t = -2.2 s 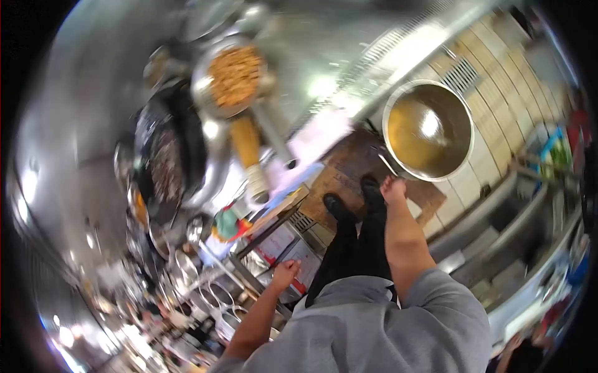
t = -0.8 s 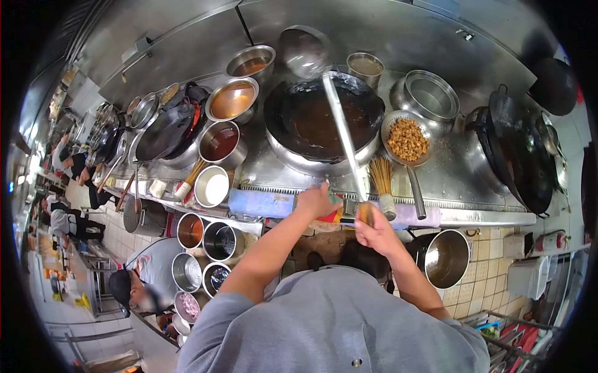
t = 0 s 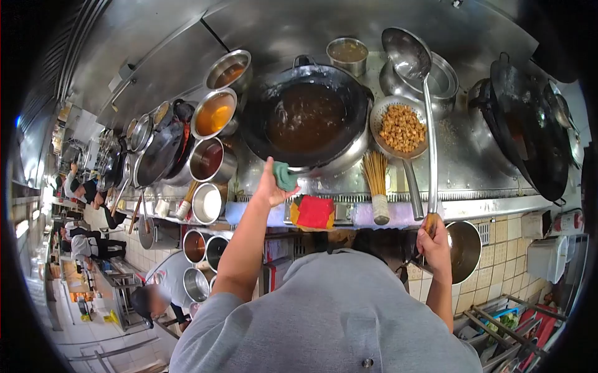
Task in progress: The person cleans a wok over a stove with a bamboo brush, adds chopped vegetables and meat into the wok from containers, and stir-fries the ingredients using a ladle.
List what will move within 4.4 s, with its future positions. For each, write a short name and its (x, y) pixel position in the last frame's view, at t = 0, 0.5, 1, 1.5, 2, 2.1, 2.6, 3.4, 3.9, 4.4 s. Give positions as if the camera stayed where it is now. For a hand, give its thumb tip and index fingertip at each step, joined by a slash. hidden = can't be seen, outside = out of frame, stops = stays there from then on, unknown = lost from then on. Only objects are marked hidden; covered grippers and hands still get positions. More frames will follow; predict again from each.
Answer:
black wok: (306, 117) (311, 114) (303, 118) (281, 98) (205, 85) (194, 85) (175, 86) (172, 74) (201, 94) (305, 120)
long steel ladle: (429, 107) (401, 116) (403, 110) (408, 98) (405, 107) (406, 112) (410, 126) (419, 158) (400, 173) (345, 154)
green cloth: (284, 175) (300, 175) (300, 173) (279, 149) (208, 117) (196, 116) (169, 105) (159, 89) (182, 137) (240, 176)
left hand: (272, 156)/(290, 170) (297, 158)/(305, 165) (297, 164)/(298, 165) (271, 136)/(274, 139) (202, 105)/(204, 106) (192, 104)/(192, 105) (165, 95)/(169, 98) (164, 84)/(161, 91) (180, 125)/(181, 128) (256, 184)/(248, 175)
right hand: (419, 230)/(424, 227) (390, 237)/(395, 234) (390, 233)/(396, 231) (394, 225)/(399, 224) (383, 223)/(389, 221) (382, 223)/(388, 221) (379, 232)/(384, 228) (382, 253)/(386, 255) (389, 249)/(394, 237) (370, 239)/(377, 220)

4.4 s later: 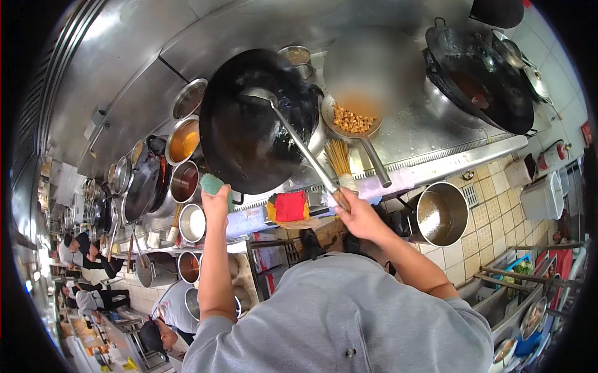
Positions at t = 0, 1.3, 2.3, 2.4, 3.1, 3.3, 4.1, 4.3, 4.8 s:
black wok: (257, 121) (259, 135) (270, 122) (268, 125) stops
long steel ladle: (294, 138) (319, 83) (309, 49) (296, 58) (253, 149) (261, 160) (274, 126) (278, 117) (289, 93)
green cloth: (214, 186) (247, 196) (258, 171) (255, 176) (289, 272) (284, 262) (257, 203) (256, 177) (259, 175)
left hand: (227, 185)/(219, 179) (247, 185)/(251, 187) (256, 160)/(261, 164) (246, 162)/(259, 170) (293, 279)/(288, 272) (298, 274)/(296, 275) (239, 194)/(257, 192) (238, 166)/(256, 165) (248, 160)/(260, 166)
right hand: (337, 208)/(339, 190) (346, 152)/(346, 147) (324, 44)/(328, 45) (319, 54)/(313, 56) (315, 166)/(298, 170) (289, 172)/(279, 171) (369, 64)/(376, 67) (363, 49)/(366, 51) (344, 97)/(325, 101)

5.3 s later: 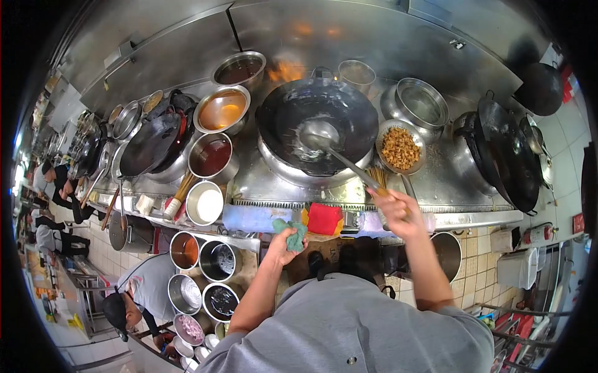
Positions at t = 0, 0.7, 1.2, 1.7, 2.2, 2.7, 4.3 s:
long steel ladle: (346, 162) (414, 138) (412, 179) stops
green cloth: (292, 234) (290, 225) (302, 179) (310, 176) (306, 173) (301, 173) (285, 176)
bamboo wok brush: (378, 184) (378, 184) (378, 184) (396, 175) (293, 106) (303, 118) (388, 137)
left hand: (294, 229)/(301, 228) (286, 215)/(297, 219) (294, 158)/(307, 171) (314, 164)/(320, 168) (312, 167)/(313, 169) (310, 166)/(310, 169) (296, 176)/(293, 172)
right hand: (394, 189)/(377, 188) (426, 201)/(433, 181) (429, 217)/(434, 205) (402, 214)/(411, 191) (303, 120)/(309, 113) (315, 129)/(318, 123) (405, 154)/(406, 146)

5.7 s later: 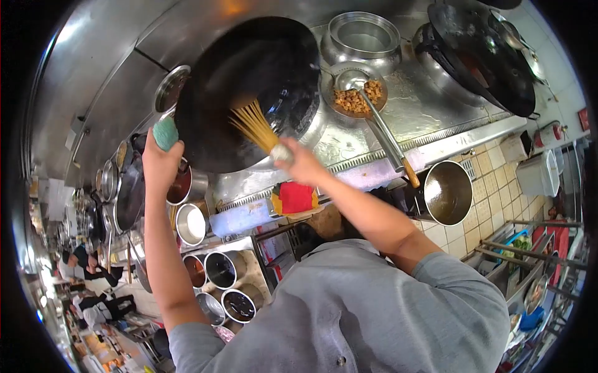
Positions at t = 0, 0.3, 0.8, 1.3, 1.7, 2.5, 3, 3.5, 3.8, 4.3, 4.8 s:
black wok: (248, 93) (250, 124) (261, 106) (260, 107) (262, 106) (259, 106) (258, 106) (258, 109) (257, 107) (263, 103) (263, 103)
green cloth: (165, 133) (211, 188) (260, 164) (255, 164) (256, 163) (259, 163) (258, 163) (258, 164) (258, 163) (274, 194) hidden
bamboo wok brush: (261, 131) (288, 48) outside (287, 43) (266, 113) (244, 110) (256, 78) (275, 26) (270, 131) (373, 99) (352, 146)
left hand: (177, 144)/(169, 128) (215, 177)/(216, 179) (258, 152)/(264, 154) (256, 154)/(260, 156) (257, 152)/(260, 153) (258, 153)/(262, 154) (258, 153)/(261, 155) (256, 153)/(259, 156) (256, 153)/(261, 155) (273, 187)/(273, 183) (312, 205)/(303, 185)
right hand: (277, 161)/(284, 141) (322, 81)/(314, 50) outside (293, 60)/(299, 56) (275, 106)/(269, 99) (256, 119)/(261, 114) (265, 96)/(270, 90) (280, 49)/(288, 45) (289, 110)/(282, 105) (390, 127)/(396, 99) (365, 212)/(367, 201)

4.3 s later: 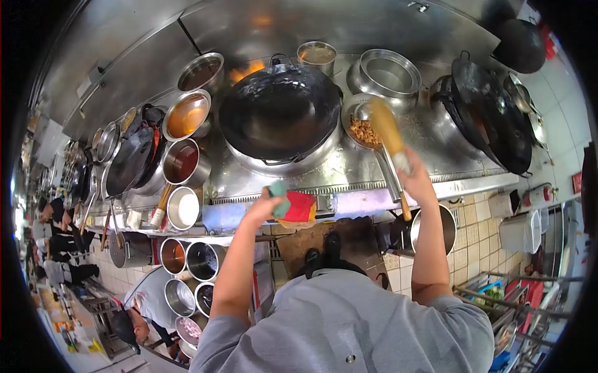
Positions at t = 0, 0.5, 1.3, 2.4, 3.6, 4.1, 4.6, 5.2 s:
green cloth: (278, 198) hidden hidden (294, 208) stops
bamboo wok brush: (389, 133) (357, 169) stops
small steel mixing bowl: hidden hidden outside (271, 113) (305, 66) (417, 330) outside hidden
chopped mixed vegetables: hidden hidden outside (271, 111) (288, 124) stops
left hand: (281, 191)/(278, 188) (313, 216)/(308, 196) (373, 276)/(372, 276) (269, 115)/(263, 118) (277, 65)/(273, 73) (413, 305)/(414, 303) outside (295, 270)/(290, 268)
right hand: (401, 160)/(411, 138) (360, 233)/(364, 223) outside (382, 250)/(382, 246) (387, 290)/(387, 289) (371, 336)/(371, 335) (356, 358)/(356, 357) (389, 308)/(389, 303)

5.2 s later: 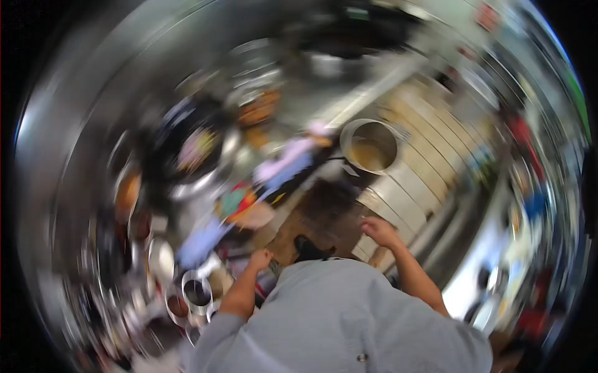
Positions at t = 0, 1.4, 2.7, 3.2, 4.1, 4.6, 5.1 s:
long steel ladle: hidden (233, 123) (207, 125) (216, 138) (190, 157) (197, 142) (225, 136)
chopped mixed vegetables: (196, 149) (196, 149) (179, 147) (175, 143) (175, 153) (181, 149) (170, 148)
left hand: (273, 256)/(270, 258) (199, 169)/(196, 165) (203, 178)/(193, 167) (196, 169)/(195, 171) (207, 176)/(193, 164) stops
right hand: (366, 225)/(364, 222) (292, 108)/(269, 102) (213, 146)/(213, 133) (262, 131)/(244, 124) (226, 158)/(219, 149) (209, 158)/(208, 149) (276, 123)/(256, 116)

